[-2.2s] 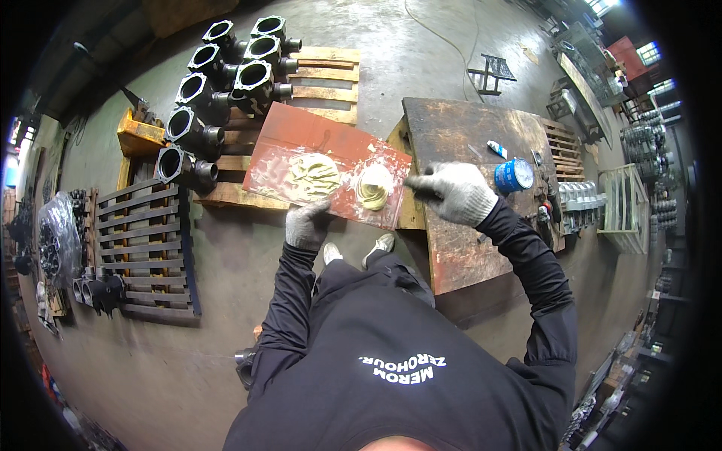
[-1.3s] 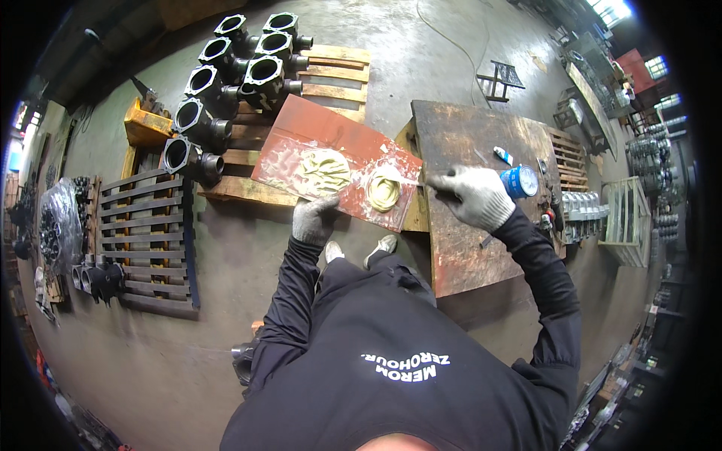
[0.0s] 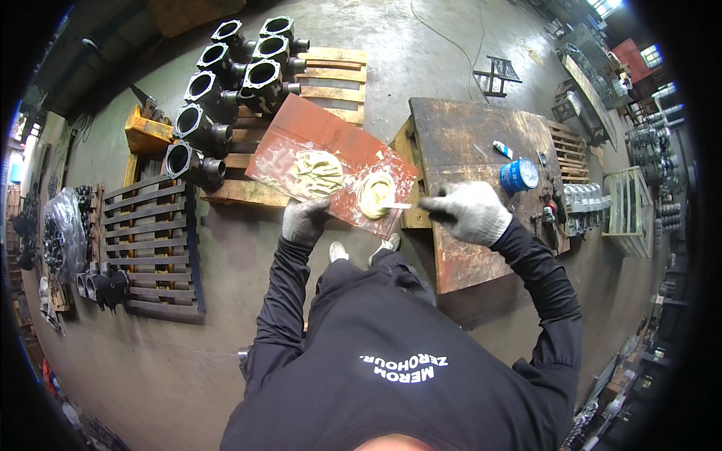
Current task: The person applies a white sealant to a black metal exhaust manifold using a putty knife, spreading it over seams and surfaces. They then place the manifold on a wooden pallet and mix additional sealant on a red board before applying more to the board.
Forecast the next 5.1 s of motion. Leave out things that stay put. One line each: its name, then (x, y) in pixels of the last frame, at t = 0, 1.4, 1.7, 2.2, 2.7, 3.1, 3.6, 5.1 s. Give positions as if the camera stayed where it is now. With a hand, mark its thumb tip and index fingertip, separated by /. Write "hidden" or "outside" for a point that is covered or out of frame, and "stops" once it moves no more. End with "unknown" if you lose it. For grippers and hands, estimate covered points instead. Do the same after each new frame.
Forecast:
putty knife: (415, 206) (415, 200) (422, 206) (418, 189) (444, 210) (444, 188) (433, 194) (426, 193)
left hand: (327, 213)/(331, 200) (322, 201)/(326, 185) (325, 201)/(327, 189) (327, 203)/(330, 188) (327, 205)/(323, 194) (322, 200)/(320, 192) (328, 201)/(327, 187) (327, 206)/(331, 194)
right hand: (432, 213)/(419, 201) (432, 223)/(417, 203) (448, 227)/(430, 210) (431, 198)/(423, 199) (460, 204)/(455, 218) (455, 188)/(451, 201) (444, 196)/(439, 199) (435, 198)/(431, 188)

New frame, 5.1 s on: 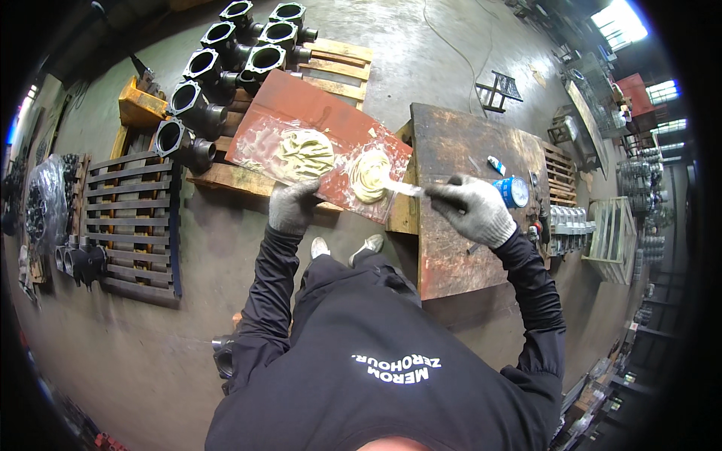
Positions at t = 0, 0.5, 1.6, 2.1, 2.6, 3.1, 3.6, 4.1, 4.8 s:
putty knife: (420, 192) (403, 207) (406, 182) (413, 176) (404, 203) (401, 180) (408, 207) (423, 202) (400, 205)
right hand: (428, 198)/(425, 187) (419, 214)/(413, 203) (421, 204)/(413, 192) (417, 197)/(412, 185) (419, 208)/(414, 197) (416, 200)/(409, 190) (424, 219)/(418, 207) (427, 214)/(421, 199) (423, 224)/(414, 210)

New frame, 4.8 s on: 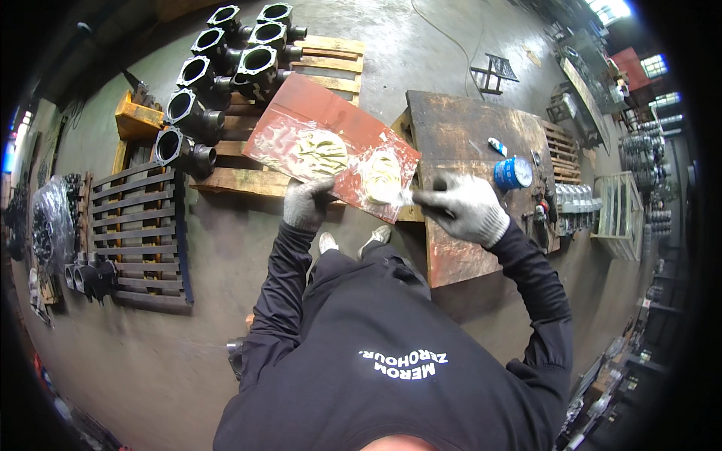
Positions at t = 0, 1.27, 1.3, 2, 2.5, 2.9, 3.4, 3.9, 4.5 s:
putty knife: (411, 196) (432, 179) (430, 188) (407, 200) (420, 193) (410, 182) (422, 201) (421, 192) (427, 182)
right hand: (434, 213)/(425, 200) (436, 198)/(431, 185) (435, 204)/(430, 190) (432, 213)/(423, 199) (430, 202)/(421, 187) (432, 201)/(421, 186) (434, 213)/(426, 202) (432, 210)/(421, 196) (437, 199)/(431, 183)

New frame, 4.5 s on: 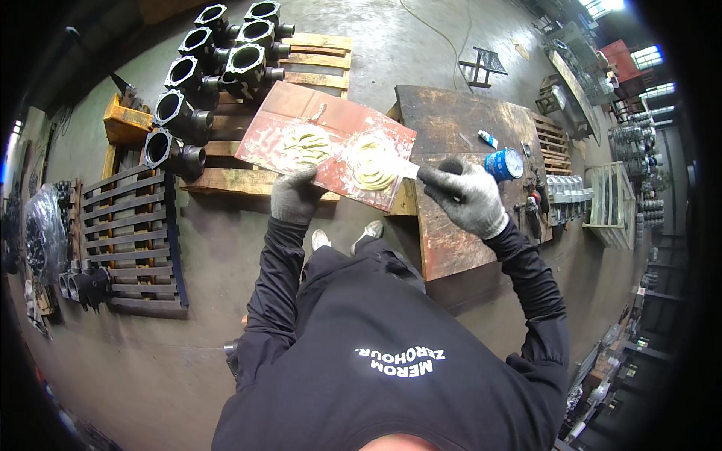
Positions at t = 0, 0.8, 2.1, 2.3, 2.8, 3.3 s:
putty knife: (416, 171) (437, 174) (426, 195) (431, 158) (423, 148) (418, 164)
right hand: (427, 189)/(421, 172) (450, 193)/(446, 177) (441, 192)/(436, 203) (443, 162)/(437, 169) (432, 152)/(428, 154) (427, 174)/(425, 161)

